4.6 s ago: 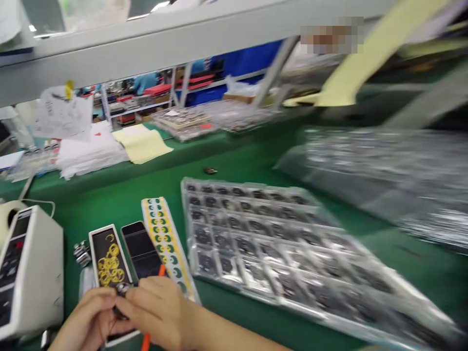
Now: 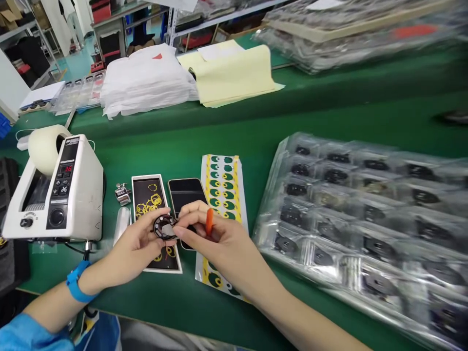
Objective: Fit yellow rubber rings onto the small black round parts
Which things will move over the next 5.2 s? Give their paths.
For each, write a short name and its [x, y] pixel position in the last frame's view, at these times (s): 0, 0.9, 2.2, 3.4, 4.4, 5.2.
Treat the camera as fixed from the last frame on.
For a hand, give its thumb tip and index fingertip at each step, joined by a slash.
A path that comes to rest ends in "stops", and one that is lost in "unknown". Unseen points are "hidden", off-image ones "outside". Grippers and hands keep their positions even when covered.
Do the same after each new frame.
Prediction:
orange plastic stick: [209, 222] [190, 227] [202, 282] [189, 260] [191, 269] [196, 240]
black round part: [165, 227] [165, 227] [162, 235] [161, 237] [154, 238] [158, 232]
left hand: [168, 245]/[173, 211] [169, 234]/[172, 216] [168, 235]/[154, 228] [161, 238]/[170, 227] [164, 240]/[160, 234] [177, 230]/[160, 238]
right hand: [174, 227]/[177, 236] [176, 223]/[176, 234] [179, 253]/[164, 256] [171, 234]/[168, 235] [177, 236]/[169, 248] [172, 228]/[187, 256]

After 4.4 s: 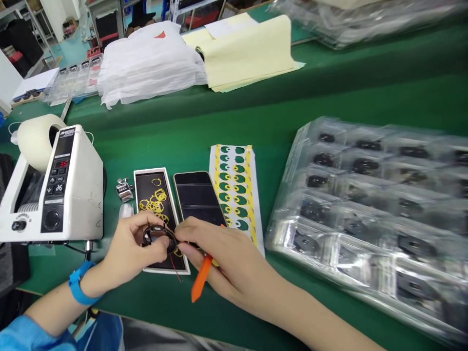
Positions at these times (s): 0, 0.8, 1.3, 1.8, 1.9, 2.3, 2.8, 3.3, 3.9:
orange plastic stick: [203, 275] [207, 242] [208, 236] [213, 245] [214, 244] [211, 239] [206, 237] [201, 235] [203, 244]
black round part: [159, 240] [164, 233] [165, 226] [169, 230] [169, 232] [168, 230] [169, 237] [169, 248] [167, 251]
left hand: [171, 242]/[166, 235] [187, 232]/[166, 239] [176, 225]/[162, 233] [151, 244]/[174, 229] [146, 253]/[168, 238] [38, 265]/[66, 255] [48, 272]/[55, 294] [165, 242]/[154, 263] [162, 246]/[158, 267]
right hand: [185, 238]/[177, 251] [180, 229]/[197, 259] [177, 224]/[195, 253] [181, 234]/[190, 247] [179, 233]/[190, 245] [174, 243]/[180, 247] unknown

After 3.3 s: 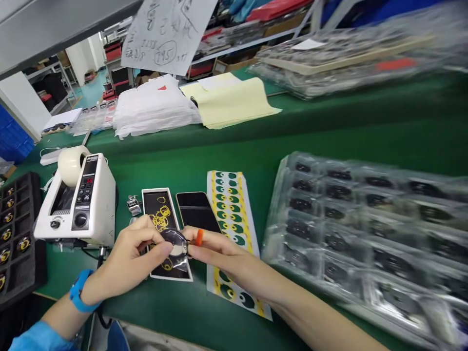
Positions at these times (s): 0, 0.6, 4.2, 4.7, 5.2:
orange plastic stick: [199, 237] [201, 245] [195, 143] [248, 221] [224, 245]
black round part: [174, 247] [171, 245] [200, 147] [226, 150] [226, 150]
right hand: [183, 243]/[188, 257] [185, 246]/[193, 264] [193, 149]/[197, 144] [234, 196]/[207, 224] [199, 237]/[185, 248]

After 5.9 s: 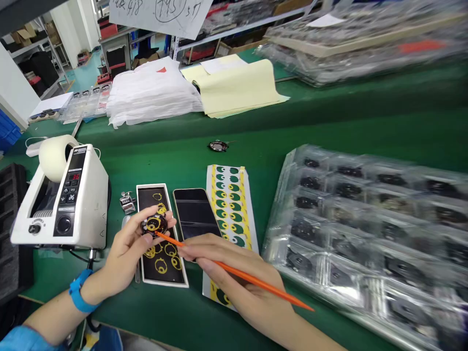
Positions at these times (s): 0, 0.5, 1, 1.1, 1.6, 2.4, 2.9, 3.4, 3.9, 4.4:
orange plastic stick: [233, 271] [212, 295] [223, 283] [224, 281] [236, 284] [199, 286] [196, 264] [221, 283] [182, 254] [234, 234]
black round part with yellow ring: [155, 225] [150, 222] [164, 232] [164, 234] [162, 237] [161, 247] [170, 251] [149, 226] [142, 224] [140, 223]
left hand: [152, 233]/[157, 208] [152, 227]/[154, 204] [165, 241]/[169, 214] [166, 241]/[170, 216] [167, 240]/[170, 221] [172, 254]/[177, 235] [170, 262]/[178, 231] [155, 237]/[160, 216] [151, 229]/[148, 217] [154, 228]/[142, 214]
right hand: [198, 256]/[178, 259] [192, 278]/[168, 271] [193, 254]/[175, 248] [192, 254]/[174, 249] [203, 255]/[181, 252] [184, 255]/[173, 251] [182, 243]/[174, 250] [187, 256]/[190, 272] [182, 246]/[172, 244] [236, 225]/[224, 223]

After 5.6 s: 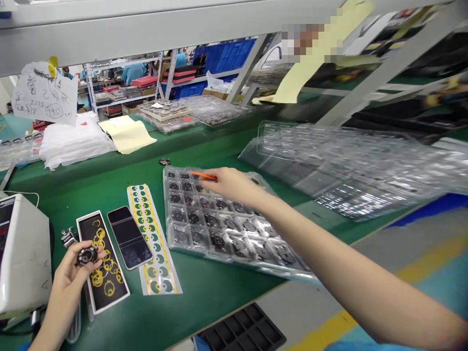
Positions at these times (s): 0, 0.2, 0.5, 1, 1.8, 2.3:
orange plastic stick: [208, 176] [178, 187] [163, 205] [179, 259] [237, 198] [242, 201]
small flat gray component: hidden hidden hidden [144, 244] [141, 293] [141, 293]
right hand: [202, 182]/[201, 187] [178, 189]/[176, 193] [152, 206]/[145, 210] [158, 248]/[146, 255] [220, 199]/[230, 208] [220, 207]/[228, 210]

